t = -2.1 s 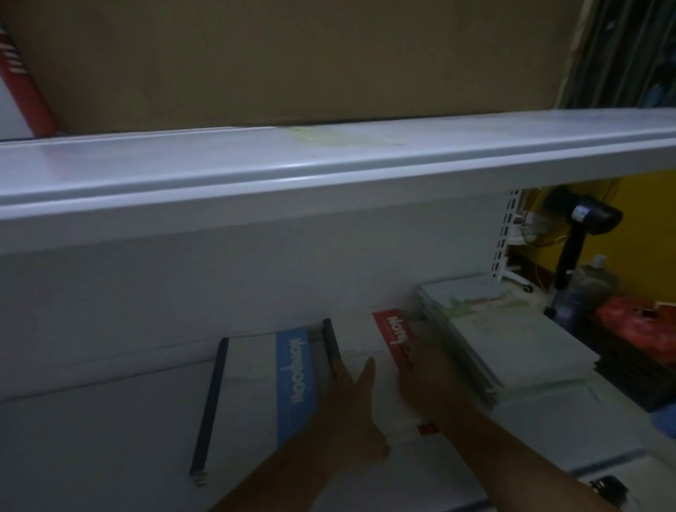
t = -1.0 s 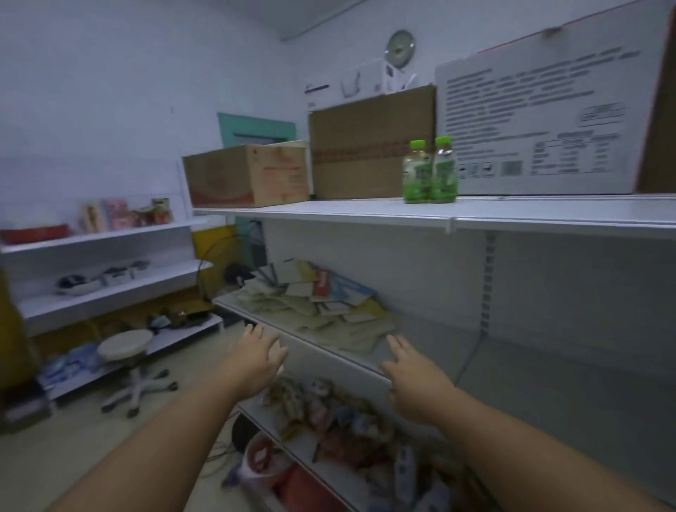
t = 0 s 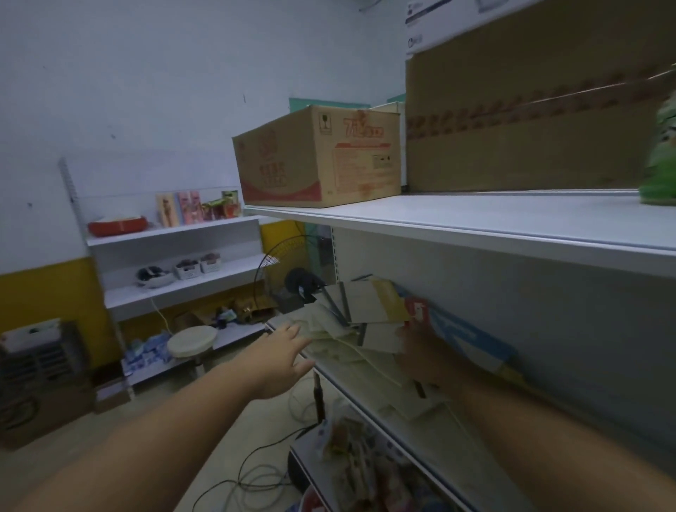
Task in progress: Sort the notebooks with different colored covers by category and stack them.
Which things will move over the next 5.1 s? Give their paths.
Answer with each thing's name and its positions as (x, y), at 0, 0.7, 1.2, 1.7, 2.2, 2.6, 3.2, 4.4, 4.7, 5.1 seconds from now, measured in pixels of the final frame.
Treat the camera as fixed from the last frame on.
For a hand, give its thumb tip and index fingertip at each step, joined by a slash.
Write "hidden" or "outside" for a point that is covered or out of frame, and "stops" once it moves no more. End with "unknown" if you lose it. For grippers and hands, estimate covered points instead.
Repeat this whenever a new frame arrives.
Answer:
yellow-striped notebook: (375, 301) (375, 301) (341, 297) (324, 298) (303, 293) hidden hidden hidden hidden hidden
red-striped notebook: (395, 327) (398, 313) (384, 317) (335, 300) (323, 312) (310, 309) hidden hidden hidden hidden
red-striped notebook: hidden hidden (342, 278) (342, 278) (366, 302) (373, 302) (525, 495) hidden hidden hidden
left hand: (317, 356)/(315, 328) (321, 298)/(330, 303) (318, 294)/(320, 285) (321, 296)/(330, 301) (298, 297)/(302, 287) (284, 291)/(291, 290) (497, 445)/(504, 445) unknown
right hand: (394, 354)/(397, 336) (366, 318)/(359, 323) (348, 349)/(365, 310) (315, 322)/(317, 298) (363, 313)/(381, 306) (399, 304)/(397, 309) outside unknown

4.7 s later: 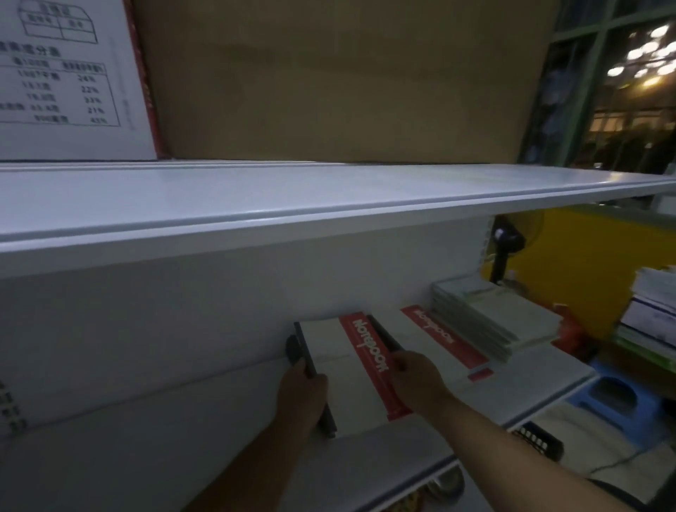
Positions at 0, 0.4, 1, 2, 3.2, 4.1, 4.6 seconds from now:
left hand: (321, 380)/(321, 360) (320, 374)/(307, 373) (227, 381)/(209, 345) unknown
right hand: (393, 366)/(381, 369) (375, 373)/(374, 339) (348, 357)/(338, 351) unknown

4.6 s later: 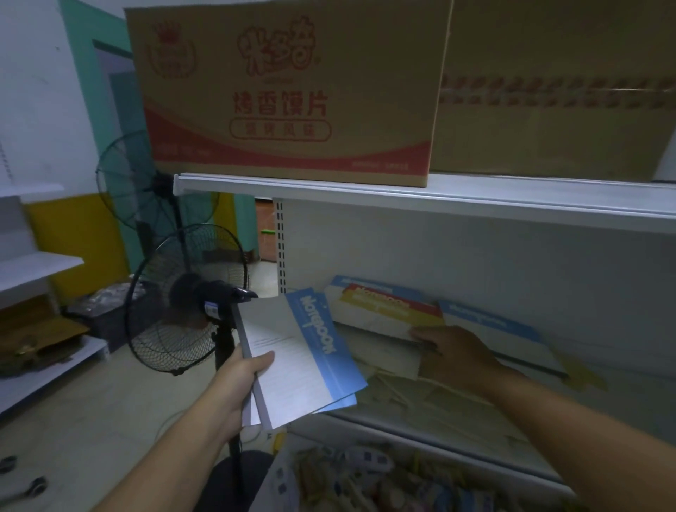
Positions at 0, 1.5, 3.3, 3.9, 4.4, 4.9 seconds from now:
yellow-striped notebook: (380, 316) outside outside outside stops
left hand: (275, 353)/(275, 337) outside outside outside outside (638, 488)/(560, 429)
right hand: (415, 347)/(408, 322) outside outside outside outside (631, 449)/(587, 412)

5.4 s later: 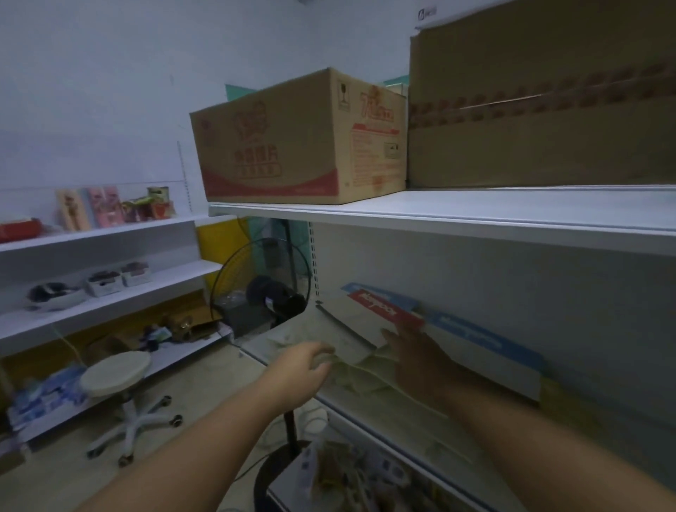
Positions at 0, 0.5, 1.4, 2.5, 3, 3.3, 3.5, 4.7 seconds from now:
red-striped notebook: (370, 316) (370, 312) (372, 323) (295, 363) hidden hidden hidden hidden
blue-striped notebook: (484, 354) (484, 354) (408, 291) (288, 327) (424, 510) outside hidden hidden
blue-striped notebook: (382, 297) (382, 297) (382, 297) (314, 303) (440, 407) outside hidden hidden
left hand: (333, 356)/(337, 341) (332, 302)/(342, 317) (362, 307)/(369, 302) (277, 303)/(279, 297) (410, 395)/(419, 374) outside outside unknown
right hand: (394, 355)/(381, 321) (378, 336)/(377, 337) (417, 292)/(430, 322) (316, 322)/(311, 313) (432, 407)/(455, 381) outside unknown

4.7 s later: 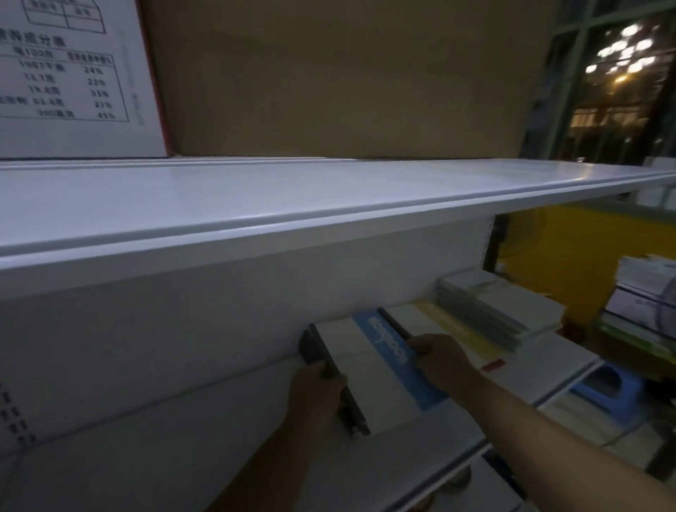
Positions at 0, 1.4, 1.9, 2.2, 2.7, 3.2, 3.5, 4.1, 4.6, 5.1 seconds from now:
blue-striped notebook: (378, 368) (368, 358) stops
left hand: (344, 378)/(347, 373) outside unknown
right hand: (417, 356)/(404, 348) outside/(114, 448) unknown

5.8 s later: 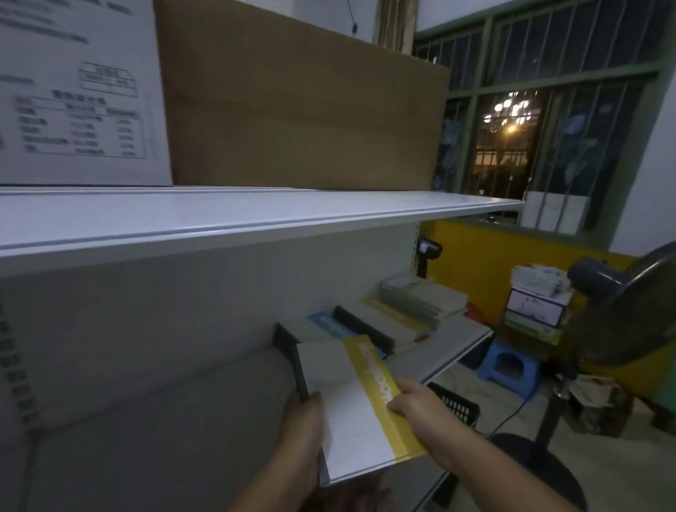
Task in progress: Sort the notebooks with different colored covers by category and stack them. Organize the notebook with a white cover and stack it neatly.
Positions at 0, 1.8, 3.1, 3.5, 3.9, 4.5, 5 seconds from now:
yellow-striped notebook: (359, 406) (388, 322) hidden hidden hidden hidden hidden
left hand: (323, 391)/(321, 379) (369, 297)/(345, 292) unknown
right hand: (392, 410)/(370, 391) (390, 325)/(392, 321) unknown

